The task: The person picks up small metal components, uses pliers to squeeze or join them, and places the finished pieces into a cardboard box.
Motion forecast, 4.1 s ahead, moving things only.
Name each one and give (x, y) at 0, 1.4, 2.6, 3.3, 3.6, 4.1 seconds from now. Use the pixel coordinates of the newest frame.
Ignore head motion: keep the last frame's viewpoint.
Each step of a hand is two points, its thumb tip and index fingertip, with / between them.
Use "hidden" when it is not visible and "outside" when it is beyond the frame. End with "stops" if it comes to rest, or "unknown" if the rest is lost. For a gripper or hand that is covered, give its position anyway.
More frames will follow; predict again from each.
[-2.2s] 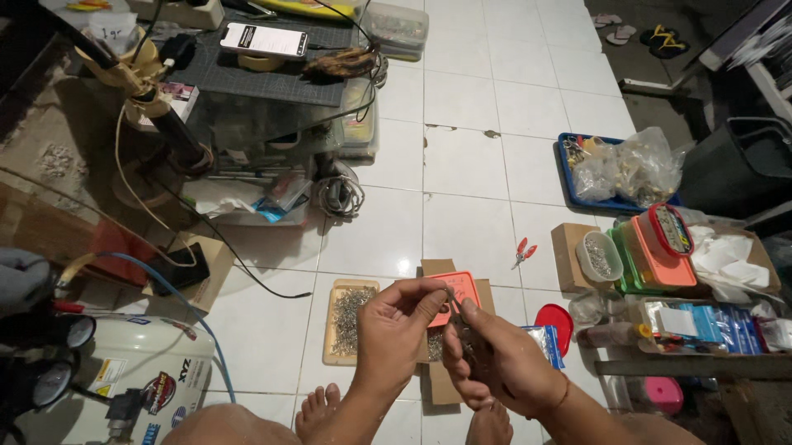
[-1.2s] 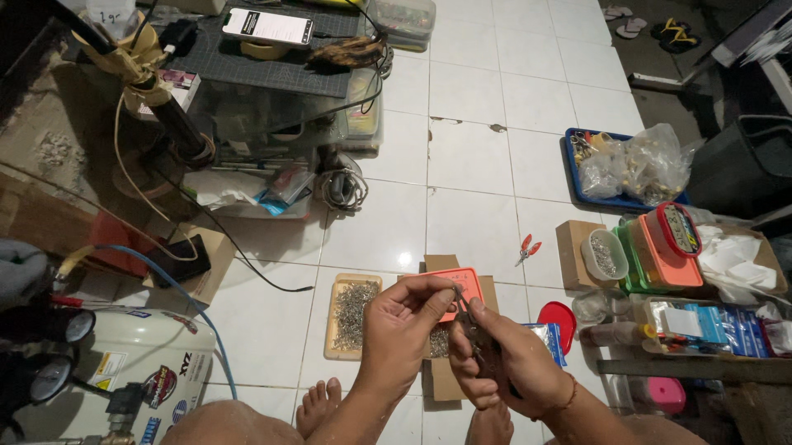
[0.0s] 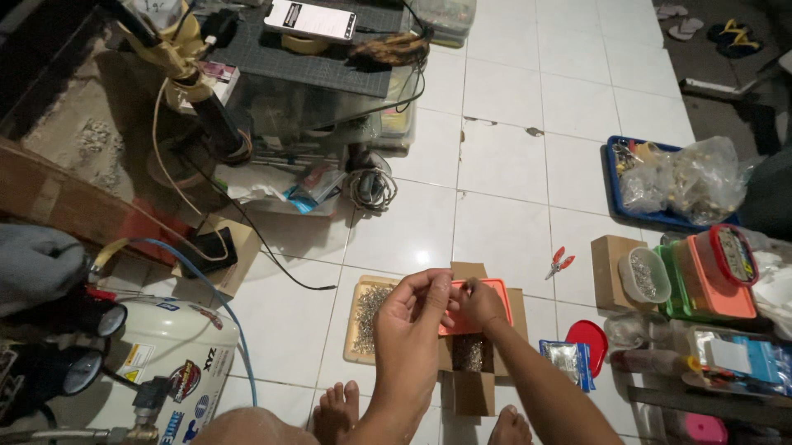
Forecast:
dark metal pliers: (469, 290) (571, 325) (509, 340) (508, 340) (508, 343) (500, 335)
left hand: (444, 278)/(453, 278) (508, 337)/(519, 328) (492, 328)/(488, 317) (490, 329)/(486, 318) (493, 333)/(489, 323) (492, 328)/(492, 320)
right hand: (460, 288)/(461, 293) (532, 328)/(533, 342) (522, 354)/(497, 315) (515, 359)/(498, 314) (515, 362)/(495, 316) (511, 350)/(500, 359)

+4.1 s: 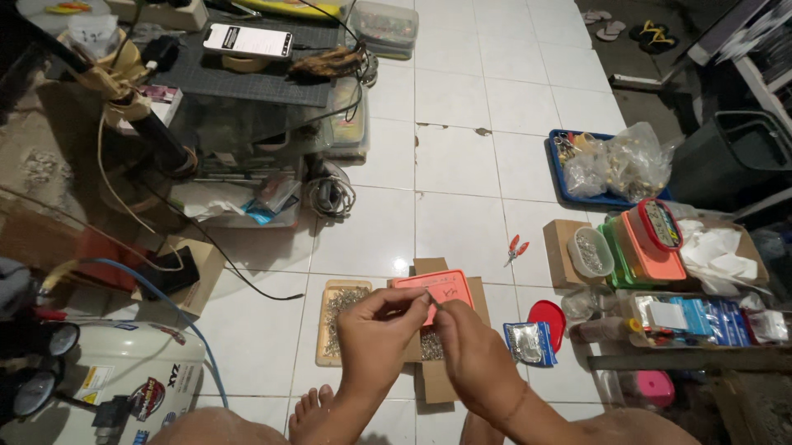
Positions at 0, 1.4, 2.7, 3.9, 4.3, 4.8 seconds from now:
left hand: (424, 299)/(424, 292) (411, 297)/(414, 289) (352, 309)/(369, 291) (392, 296)/(389, 297) (393, 297)/(391, 296) (398, 301)/(395, 294)
right hand: (444, 317)/(439, 329) (437, 307)/(443, 339) (445, 296)/(444, 328) (413, 341)/(423, 345) (416, 339)/(421, 338) (427, 328)/(427, 320)

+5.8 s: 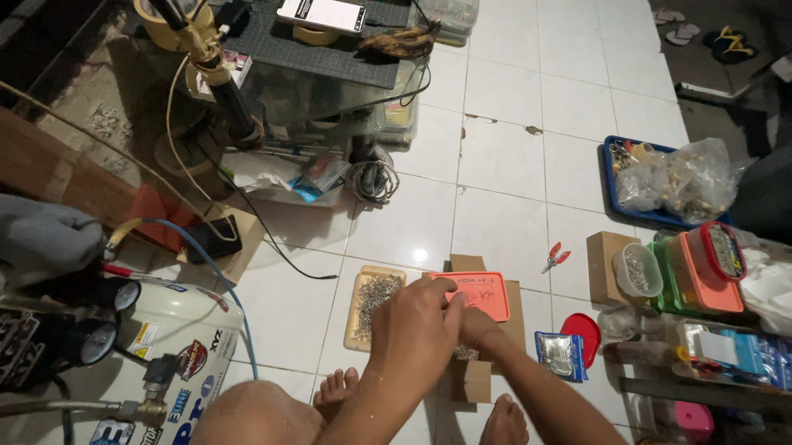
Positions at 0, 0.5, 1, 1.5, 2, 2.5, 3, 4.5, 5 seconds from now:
dark metal pliers: hidden (510, 323) (522, 346) (524, 342) (523, 345) (525, 348) (519, 262) (544, 318) (558, 310)
left hand: (461, 298)/(452, 291) (494, 300)/(493, 273) (511, 307)/(510, 297) (516, 312)/(518, 304) (512, 311)/(512, 301) (506, 308)/(508, 299) (467, 277)/(473, 266) (490, 313)/(493, 285) (509, 314)/(518, 300)
right hand: (436, 305)/(440, 316) (512, 302)/(503, 342) (524, 321)/(507, 357) (531, 322)/(508, 368) (530, 323)/(508, 367) (528, 316)/(517, 365) (501, 266)/(501, 270) (510, 317)/(506, 311) (524, 309)/(527, 320)

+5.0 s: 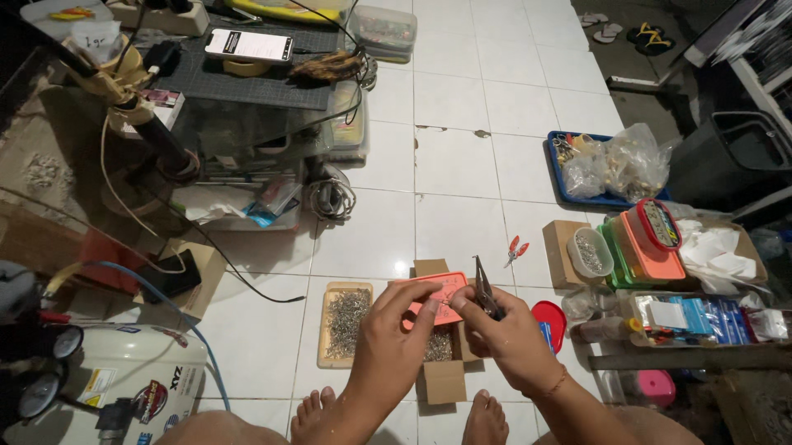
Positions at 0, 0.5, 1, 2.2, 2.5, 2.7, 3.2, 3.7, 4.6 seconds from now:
dark metal pliers: (485, 294) (460, 310) (439, 310) (430, 304) (429, 305) (436, 326) (437, 325) (452, 305) hidden
left hand: (434, 304)/(443, 289) (427, 298)/(427, 290) (420, 299)/(415, 291) (410, 303)/(420, 300) (408, 302)/(417, 300) (413, 299)/(415, 291) (414, 296)/(414, 290) (376, 310)/(388, 305) (361, 279)/(366, 272)
right hand: (455, 298)/(460, 308) (463, 298)/(441, 285) (445, 317)/(425, 290) (440, 317)/(433, 326) (437, 318)/(438, 326) (439, 306)/(430, 339) (440, 306)/(427, 336) (460, 299)/(451, 322) (448, 305)/(454, 317)

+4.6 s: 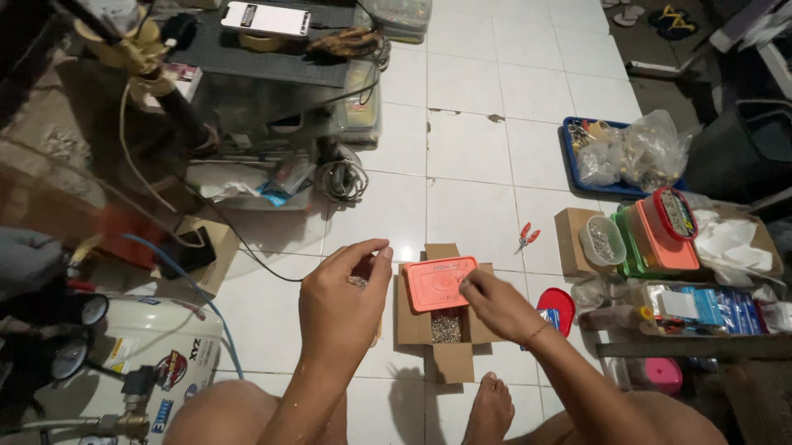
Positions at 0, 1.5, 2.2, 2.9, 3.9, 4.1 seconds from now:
dark metal pliers: hidden (564, 330) (497, 304) (495, 304) (489, 289) (496, 283)
blue and clear plastic packet of metal parts: (547, 323) (536, 321) (455, 305) (456, 298) (463, 299) (471, 303)
left hand: (383, 255)/(388, 248) (422, 268)/(426, 259) (469, 303)/(459, 322) (456, 297)/(458, 304) (460, 311)/(450, 316) (498, 352)/(452, 248)
right hand: (463, 286)/(468, 298) (553, 328)/(555, 335) (466, 331)/(483, 327) (459, 315)/(480, 320) (477, 298)/(462, 290) (476, 294)/(472, 293)

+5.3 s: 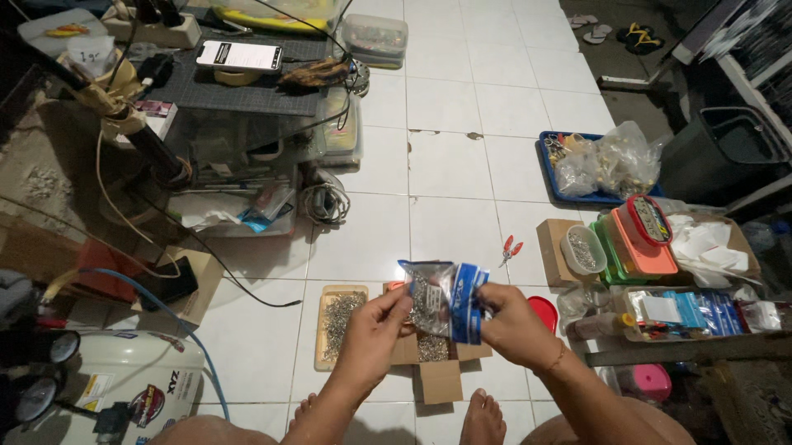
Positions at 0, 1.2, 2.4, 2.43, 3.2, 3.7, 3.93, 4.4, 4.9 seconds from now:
dark metal pliers: (485, 309) hidden (430, 289) (428, 291) (431, 289) (437, 243) (436, 290) (435, 290) (455, 258)
blue and clear plastic packet of metal parts: (443, 300) (434, 311) (386, 279) (386, 279) (383, 280) (393, 284) (411, 298) (417, 297) (397, 285)
left hand: (410, 301)/(413, 281) (448, 346)/(434, 278) (415, 303)/(366, 250) (415, 302)/(366, 249) (410, 302)/(367, 251) (408, 309)/(374, 248) (417, 329)/(397, 258) (406, 332)/(415, 266) (419, 312)/(377, 252)
right hand: (454, 321)/(444, 315) (453, 323)/(457, 333) (416, 299)/(420, 307) (416, 301)/(418, 308) (422, 298)/(421, 302) (408, 272)/(401, 271) (421, 303)/(430, 305) (418, 303)/(418, 304) (423, 276)/(423, 271)

